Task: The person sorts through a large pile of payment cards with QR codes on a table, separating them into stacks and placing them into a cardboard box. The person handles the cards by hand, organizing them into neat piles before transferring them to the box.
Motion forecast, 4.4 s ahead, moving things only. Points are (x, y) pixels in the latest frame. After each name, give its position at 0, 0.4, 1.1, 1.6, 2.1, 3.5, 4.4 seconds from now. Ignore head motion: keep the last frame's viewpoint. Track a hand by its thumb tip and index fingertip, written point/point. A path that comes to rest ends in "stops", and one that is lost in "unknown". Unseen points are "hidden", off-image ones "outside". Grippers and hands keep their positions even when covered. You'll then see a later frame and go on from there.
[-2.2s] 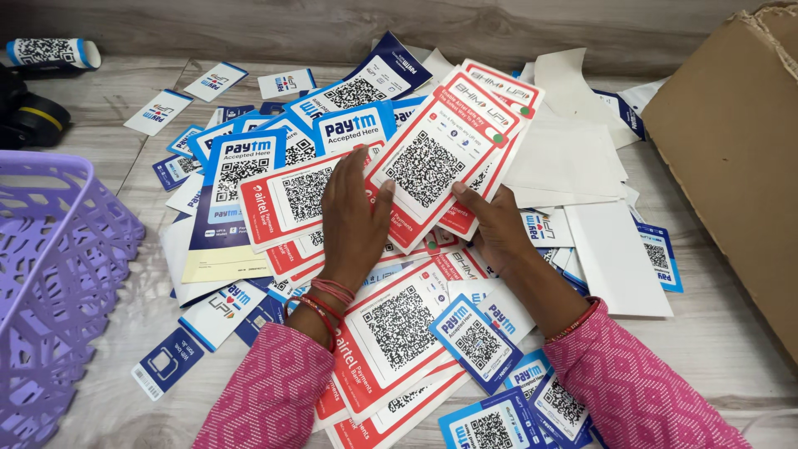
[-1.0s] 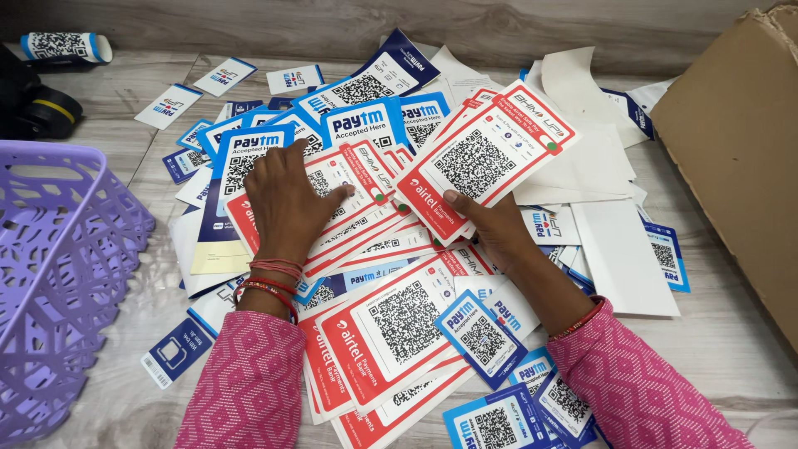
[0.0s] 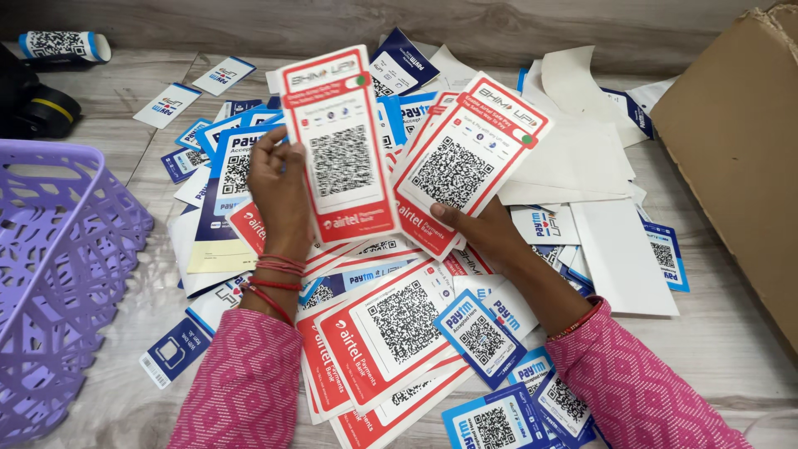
stack of red Airtel QR cards: (464, 165) (450, 177) (452, 174) (452, 173) (461, 169) (459, 180) (434, 198)
red Airtel QR card: (339, 147) (443, 183) (445, 179) (444, 178) (453, 174) hidden hidden
red Airtel QR card: hidden (308, 203) (310, 195) (310, 196) (324, 163) (453, 186) hidden
red Airtel QR card: hidden hidden hidden hidden hidden (337, 226) (422, 220)
left hand: (300, 145)/(289, 129) (404, 178)/(397, 141) (344, 186)/(306, 145) (343, 186)/(304, 148) (284, 140)/(280, 131) (333, 170)/(327, 161) (393, 165)/(386, 140)
right hand: (439, 207)/(448, 178) (431, 223)/(438, 184) (435, 211)/(445, 183) (434, 212)/(445, 184) (441, 205)/(444, 190) (464, 185)/(463, 175) (438, 208)/(442, 199)

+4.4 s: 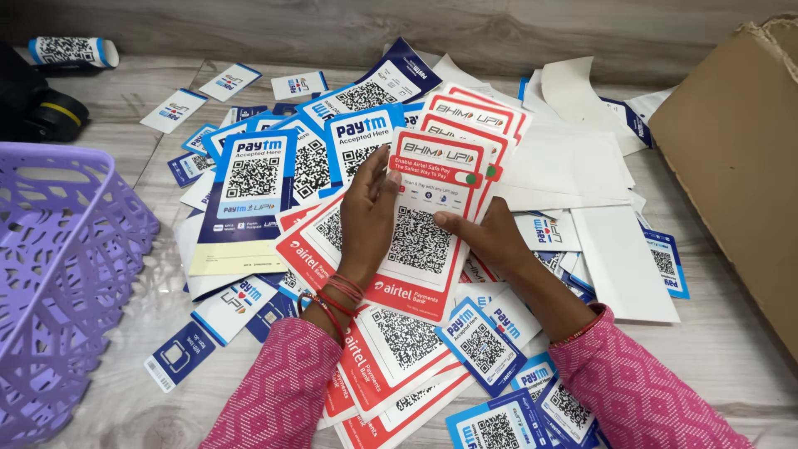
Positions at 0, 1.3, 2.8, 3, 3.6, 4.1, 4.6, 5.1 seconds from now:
stack of red Airtel QR cards: (436, 206) (478, 154) outside outside hidden hidden hidden hidden
stack of red Airtel QR cards: hidden (343, 223) (343, 223) (343, 223) (343, 223) (343, 223) (362, 221) (372, 212)
red Airtel QR card: (424, 227) (475, 163) hidden hidden hidden hidden hidden hidden
left hand: (396, 173)/(389, 149) (430, 204)/(416, 163) outside outside outside/(646, 425) (526, 287)/(519, 266) (369, 228)/(330, 180) (348, 207)/(336, 165)
right hand: (441, 216)/(443, 206) (459, 226)/(464, 202) outside outside outside (488, 223)/(485, 195) (410, 244)/(410, 202) (426, 217)/(433, 178)

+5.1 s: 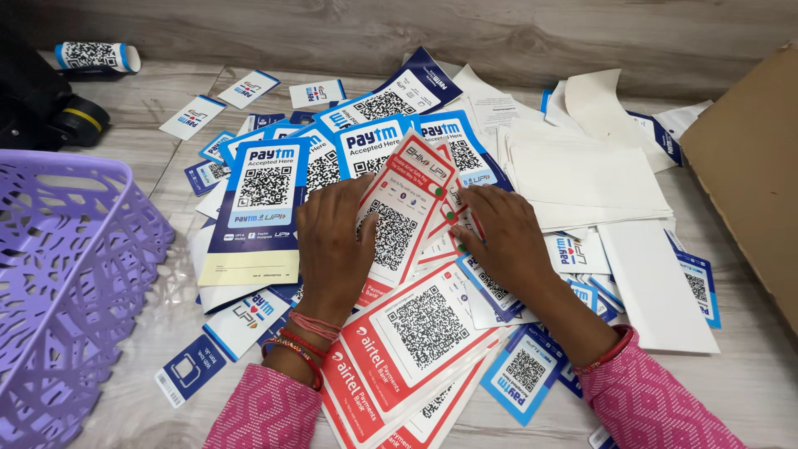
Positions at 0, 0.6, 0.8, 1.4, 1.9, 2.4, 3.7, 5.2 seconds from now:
stack of red Airtel QR cards: (397, 222) (421, 219) (420, 219) (410, 225) (329, 181) (334, 182) (391, 216) (354, 193)
red Airtel QR card: hidden hidden hidden hidden (415, 238) (443, 189) (389, 223) hidden
red Airtel QR card: (426, 327) (426, 327) (426, 327) (426, 327) (426, 327) (426, 327) (426, 327) (409, 329)
left hand: (377, 218)/(369, 176) (384, 213)/(385, 200) (385, 211)/(382, 197) (392, 221)/(381, 197) (301, 189)/(299, 185) (299, 190)/(303, 182) (363, 205)/(360, 186) (319, 187)/(324, 170)
right hand: (454, 230)/(462, 190) (509, 191)/(506, 185) (504, 195)/(499, 190) (491, 204)/(480, 188) (432, 259)/(462, 201) (503, 195)/(502, 184) (436, 181)/(445, 125) (442, 382)/(368, 345)

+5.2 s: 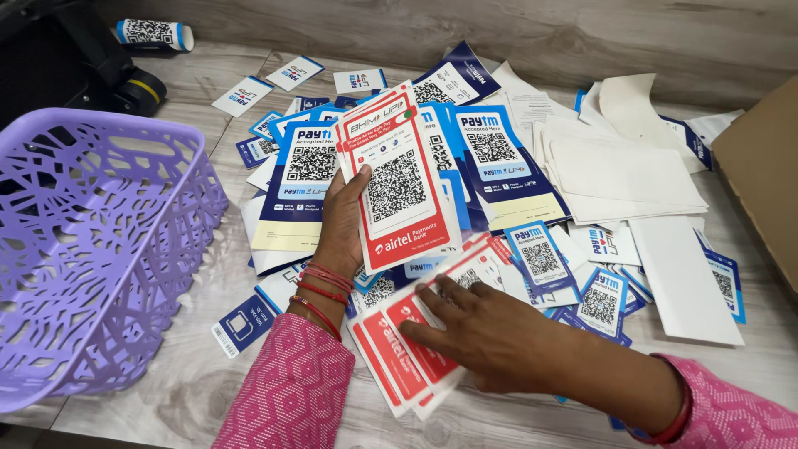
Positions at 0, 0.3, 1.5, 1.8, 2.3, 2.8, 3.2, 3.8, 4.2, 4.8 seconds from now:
stack of red Airtel QR cards: (394, 178) (385, 176) (400, 189) (399, 190) (398, 192) (400, 191) (399, 192) (404, 203) (403, 179) (400, 173)
red Airtel QR card: (443, 312) (436, 265) (489, 196) (485, 197) (481, 189) (486, 180) (485, 180) (446, 187) (398, 171) (397, 166)
left hand: (367, 169)/(372, 152) (363, 169)/(366, 153) (372, 174)/(379, 157) (372, 175)/(378, 157) (370, 175)/(375, 158) (371, 174)/(378, 159) (371, 174)/(376, 158) (377, 175)/(388, 164) (374, 175)/(374, 156) (396, 182)/(388, 161)
right hand: (478, 361)/(408, 321) (462, 306)/(425, 281) (474, 245)/(488, 204) (469, 256)/(480, 203) (478, 226)/(484, 189) (514, 213)/(507, 166) (509, 217)/(505, 181) (445, 271)/(453, 250) (490, 220)/(486, 189) (438, 271)/(443, 225)

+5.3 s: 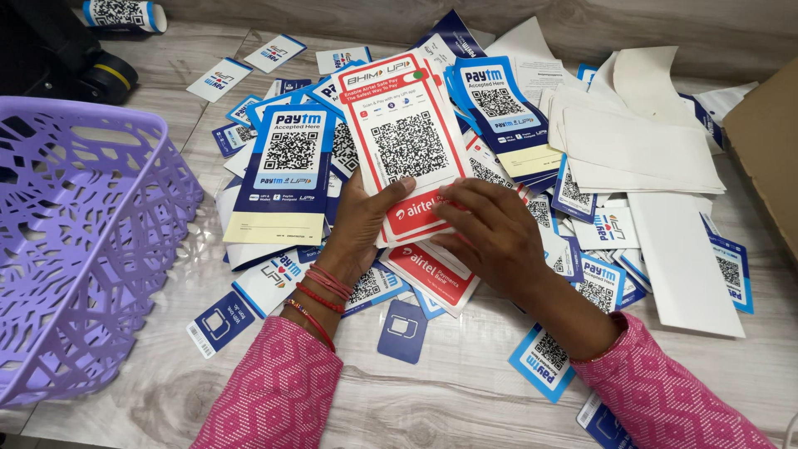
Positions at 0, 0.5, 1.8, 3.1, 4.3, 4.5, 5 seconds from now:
stack of red Airtel QR cards: (407, 147) (371, 139) (373, 144) (414, 170) (371, 148) (403, 160) (405, 144)
red Airtel QR card: (407, 147) (370, 137) (371, 139) hidden hidden hidden hidden
red Airtel QR card: (489, 175) (474, 189) (476, 195) (419, 163) (363, 139) (402, 152) hidden
red Airtel QR card: (436, 268) (436, 268) (436, 268) (436, 268) (570, 104) (536, 48) (418, 152)
left hand: (408, 182)/(400, 156) (378, 170)/(364, 142) (378, 168)/(368, 144) (405, 185)/(401, 166) (356, 160)/(358, 142) (379, 164)/(388, 153) (415, 182)/(408, 164)
right hand: (436, 239)/(444, 205) (445, 251)/(460, 196) (452, 269)/(444, 211) (461, 227)/(438, 199) (616, 116)/(612, 111) (578, 146)/(582, 140) (471, 201)/(487, 152)

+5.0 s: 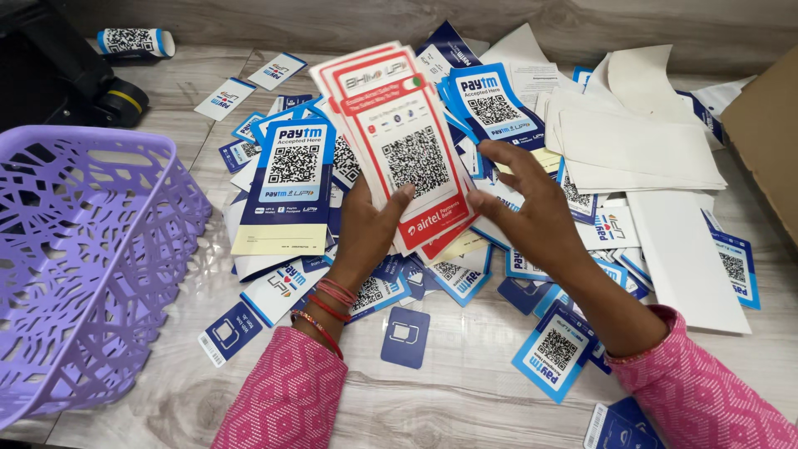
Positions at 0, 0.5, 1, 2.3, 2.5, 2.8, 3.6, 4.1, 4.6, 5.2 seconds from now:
stack of red Airtel QR cards: (399, 152) (526, 110) (500, 143) (447, 171) (506, 182) outside outside outside hidden hidden
left hand: (411, 188)/(404, 171) (462, 215)/(430, 162) (440, 211)/(430, 177) (426, 200)/(425, 171) (472, 210)/(482, 184) (649, 235)/(661, 229) outside outside (579, 171)/(577, 162) (555, 164)/(554, 166)
right hand: (465, 205)/(479, 156) (513, 168)/(509, 145) (482, 206)/(473, 181) (450, 282)/(447, 206) (535, 240)/(512, 199) outside outside outside (699, 170)/(710, 123) (599, 199)/(630, 150)

